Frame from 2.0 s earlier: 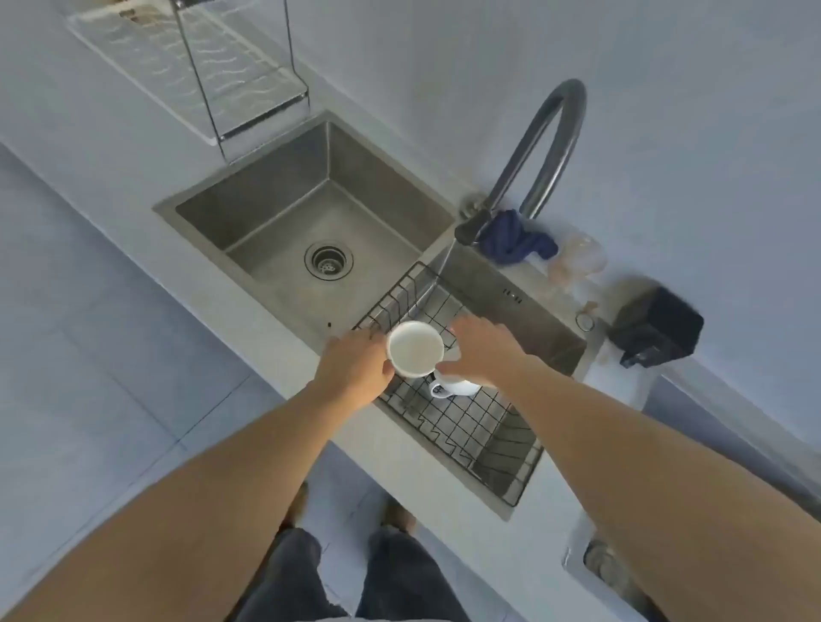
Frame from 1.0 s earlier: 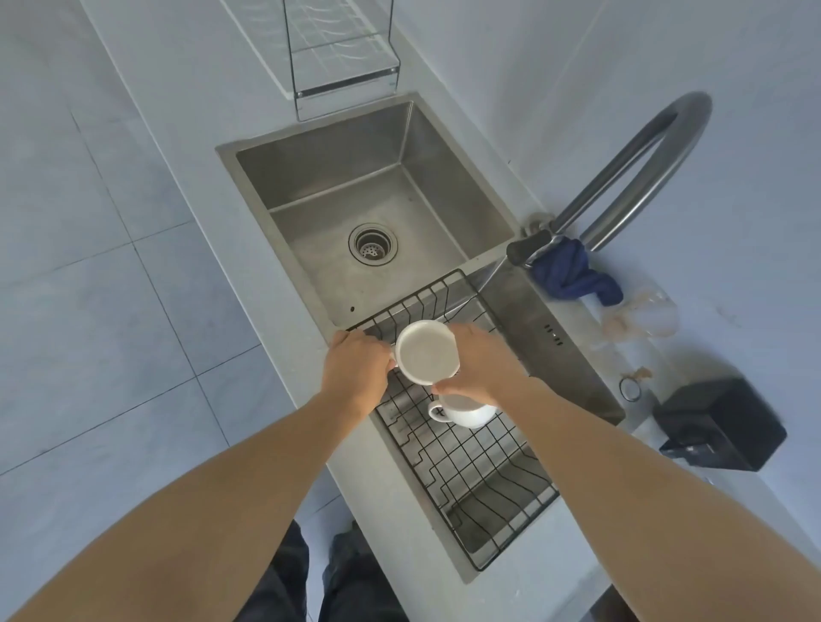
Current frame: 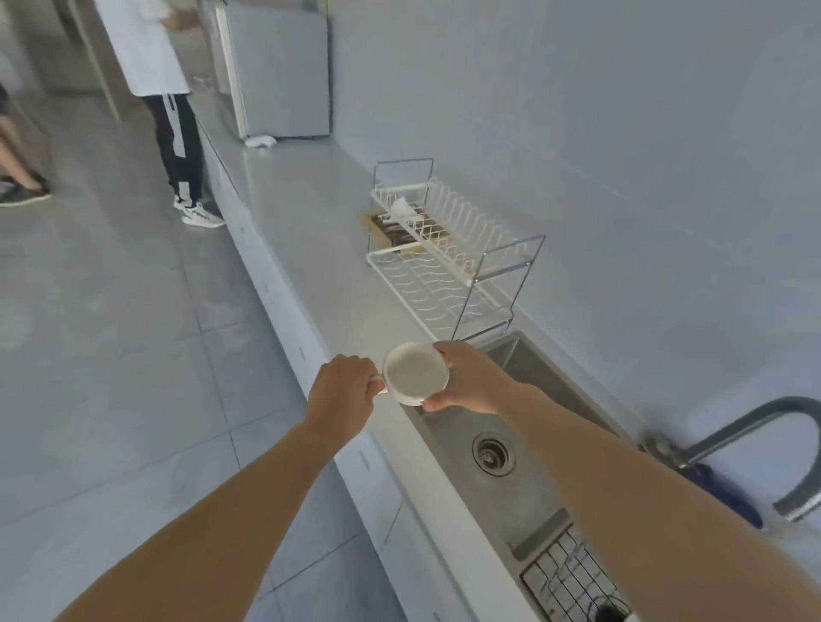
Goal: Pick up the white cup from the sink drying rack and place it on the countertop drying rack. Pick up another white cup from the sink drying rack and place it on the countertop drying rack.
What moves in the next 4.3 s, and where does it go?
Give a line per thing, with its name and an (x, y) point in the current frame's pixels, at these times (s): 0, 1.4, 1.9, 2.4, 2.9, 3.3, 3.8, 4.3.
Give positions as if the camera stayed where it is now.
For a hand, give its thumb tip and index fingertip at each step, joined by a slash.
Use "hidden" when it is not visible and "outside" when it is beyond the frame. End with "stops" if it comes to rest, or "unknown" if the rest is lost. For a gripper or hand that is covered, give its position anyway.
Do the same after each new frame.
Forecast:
white cup with handle: (416, 373) (403, 253) (418, 252) stops
left hand: (373, 379)/(369, 388) (381, 251)/(378, 254) (396, 258)/(393, 259) (393, 262)/(390, 258) (390, 303)/(407, 281) (415, 422)/(445, 389) (512, 567)/(548, 517) (623, 609)/(635, 560)
right hand: (424, 411)/(426, 364) (406, 259)/(412, 247) unknown

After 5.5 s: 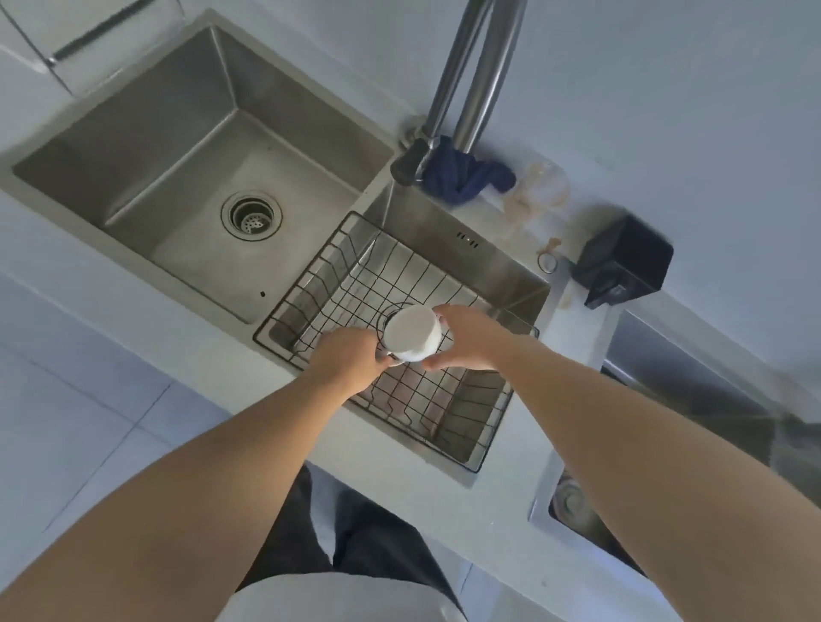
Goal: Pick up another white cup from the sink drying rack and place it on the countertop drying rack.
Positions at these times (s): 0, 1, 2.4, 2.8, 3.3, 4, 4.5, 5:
white cup with handle: (412, 333) (392, 289) outside outside outside outside outside outside
left hand: (391, 355)/(369, 357) (358, 315)/(353, 320) outside outside outside outside outside outside
right hand: (424, 370)/(430, 313) (406, 337)/(406, 283) outside outside outside outside outside outside

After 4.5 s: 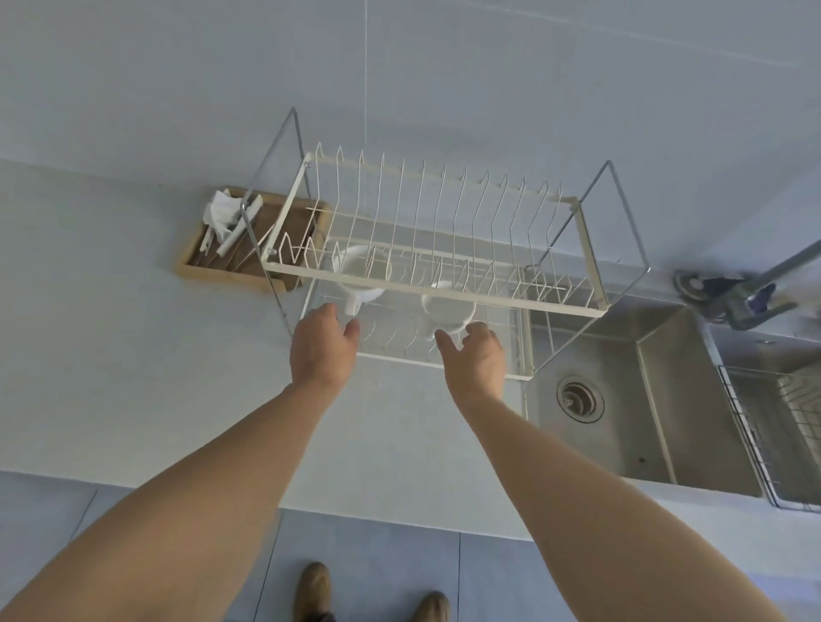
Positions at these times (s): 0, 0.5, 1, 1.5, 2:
white cup with handle: (362, 274) (361, 273) (368, 278) (379, 279) (378, 278)
white cup with handle: (448, 308) (448, 304) (451, 294) stops
left hand: (352, 316)/(336, 319) (355, 302)/(350, 316) (357, 308)/(352, 324) (373, 311)/(364, 328) (376, 311)/(368, 326)
right hand: (443, 333)/(463, 336) (439, 332)/(439, 340) (455, 325)/(453, 336) stops

